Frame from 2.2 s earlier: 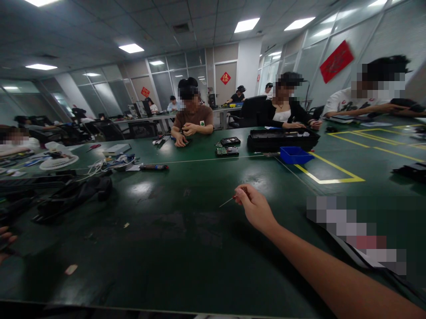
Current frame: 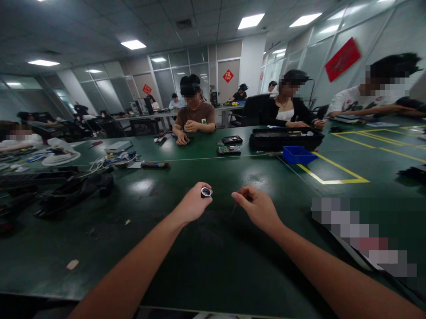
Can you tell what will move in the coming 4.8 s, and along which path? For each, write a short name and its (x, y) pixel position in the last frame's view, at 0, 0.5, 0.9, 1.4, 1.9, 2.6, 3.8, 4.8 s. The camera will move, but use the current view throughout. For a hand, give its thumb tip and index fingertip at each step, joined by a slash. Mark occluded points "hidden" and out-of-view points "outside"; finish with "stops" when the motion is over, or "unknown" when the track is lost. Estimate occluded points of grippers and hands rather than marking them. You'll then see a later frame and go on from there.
small red-handled screwdriver: (236, 204) (232, 194) stops
black wristwatch with silver rim: (206, 192) (214, 198) stops
left hand: (210, 199)/(211, 189) (216, 204)/(220, 193) stops
right hand: (233, 193)/(237, 199) (242, 187)/(239, 187) (242, 187)/(238, 187) (238, 190)/(240, 197) (243, 187)/(237, 189) (246, 183)/(245, 188) (242, 185)/(240, 187) (239, 188)/(237, 192)

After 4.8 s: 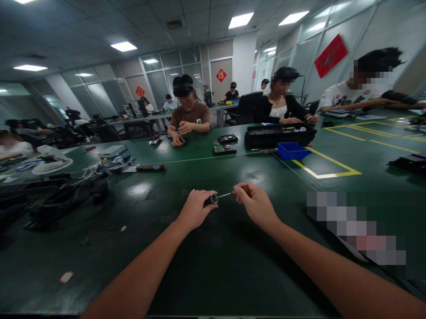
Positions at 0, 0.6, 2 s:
black wristwatch with silver rim: (214, 198) (214, 196) (201, 187)
left hand: (216, 205)/(217, 193) (215, 202)/(218, 191) (205, 191)/(206, 184)
right hand: (235, 187)/(233, 191) (242, 181)/(240, 187) (239, 185)/(236, 188)

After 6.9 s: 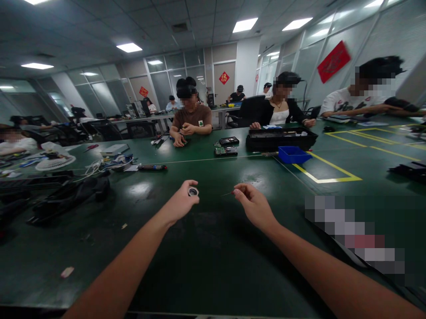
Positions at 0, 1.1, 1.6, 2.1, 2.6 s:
black wristwatch with silver rim: (193, 191) (212, 198) stops
left hand: (196, 198)/(198, 185) (214, 204)/(217, 194) stops
right hand: (236, 190)/(233, 190) (237, 188)/(235, 193) (238, 185)/(237, 194) (235, 191)/(236, 198) (236, 191)/(231, 191)

